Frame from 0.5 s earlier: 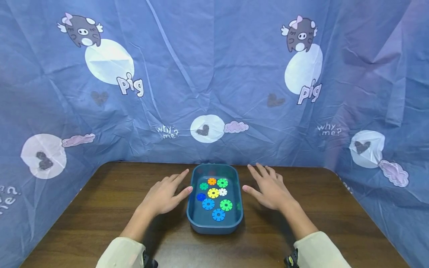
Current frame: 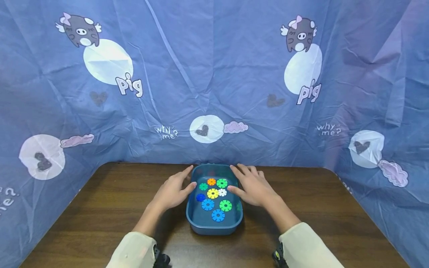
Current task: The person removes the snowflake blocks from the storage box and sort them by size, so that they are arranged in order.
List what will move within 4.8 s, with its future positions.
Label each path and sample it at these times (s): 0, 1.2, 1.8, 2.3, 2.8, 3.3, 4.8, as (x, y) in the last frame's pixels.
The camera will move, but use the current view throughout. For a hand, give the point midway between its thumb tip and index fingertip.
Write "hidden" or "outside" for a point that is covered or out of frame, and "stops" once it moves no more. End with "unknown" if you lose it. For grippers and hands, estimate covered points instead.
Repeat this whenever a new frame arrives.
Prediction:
yellow snowflake block: (212, 194) (212, 194) (212, 194) (212, 193) (211, 192) (212, 191) (247, 170)
right hand: (226, 174) (208, 187) (208, 188) (207, 189) (206, 190) (208, 186) (245, 165)

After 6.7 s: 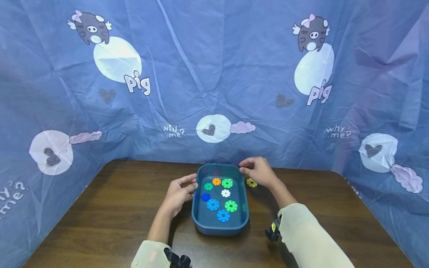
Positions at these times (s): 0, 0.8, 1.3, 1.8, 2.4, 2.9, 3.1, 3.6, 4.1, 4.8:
light blue snowflake block: (213, 205) (213, 205) (212, 205) (212, 204) (212, 203) (215, 191) (222, 180) (243, 171) (259, 174) (265, 182)
right hand: (237, 166) (211, 195) (207, 201) (207, 202) (208, 196) (212, 183) (219, 174) (240, 166) (256, 169) (263, 177)

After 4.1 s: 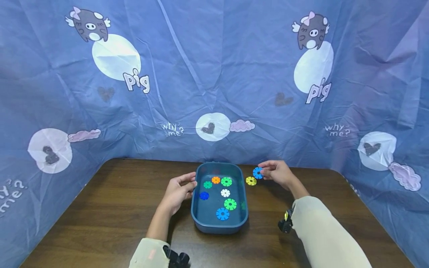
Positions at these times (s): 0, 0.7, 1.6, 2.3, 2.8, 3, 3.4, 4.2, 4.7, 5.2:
light blue snowflake block: (259, 173) (264, 180) stops
bright green snowflake block: (230, 204) (230, 204) (230, 204) (230, 204) (230, 204) (230, 204) (230, 204) (220, 200) stops
light blue snowflake block: (223, 214) (223, 214) (223, 214) (223, 214) (223, 214) (223, 214) (223, 214) (215, 211) stops
right hand: (256, 168) (263, 175) (262, 176) (254, 166) (236, 166) (225, 173) (215, 192) (210, 204) (210, 199) (211, 197)

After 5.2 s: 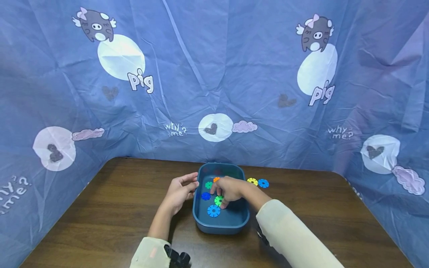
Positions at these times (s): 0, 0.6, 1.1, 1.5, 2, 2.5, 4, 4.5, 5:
bright green snowflake block: (220, 201) (220, 199) (219, 191) (231, 177) (255, 169) (277, 174) (275, 185) stops
right hand: (213, 198) (216, 196) (216, 186) (227, 172) (252, 164) (273, 170) (277, 177) (266, 170) (241, 177)

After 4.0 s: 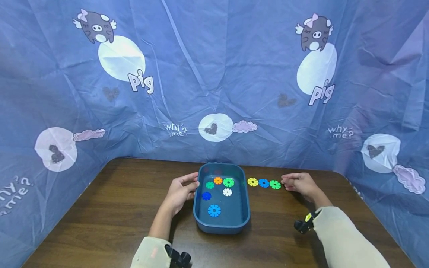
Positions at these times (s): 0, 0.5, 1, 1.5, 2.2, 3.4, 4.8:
right hand: (277, 176) (266, 169) (241, 177) (233, 183) (217, 202) (210, 204) (209, 202)

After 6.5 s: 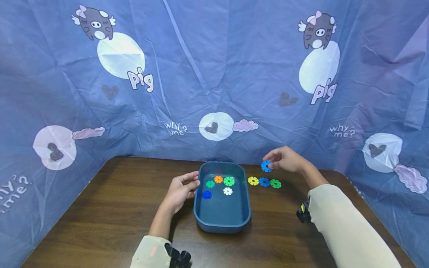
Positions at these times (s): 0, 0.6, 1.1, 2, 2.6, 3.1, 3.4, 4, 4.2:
light blue snowflake block: (267, 166) (284, 177) (287, 181) (287, 186) stops
right hand: (262, 163) (279, 172) (283, 176) (286, 181) (281, 173) (264, 157) (254, 156) (231, 168) (226, 172)

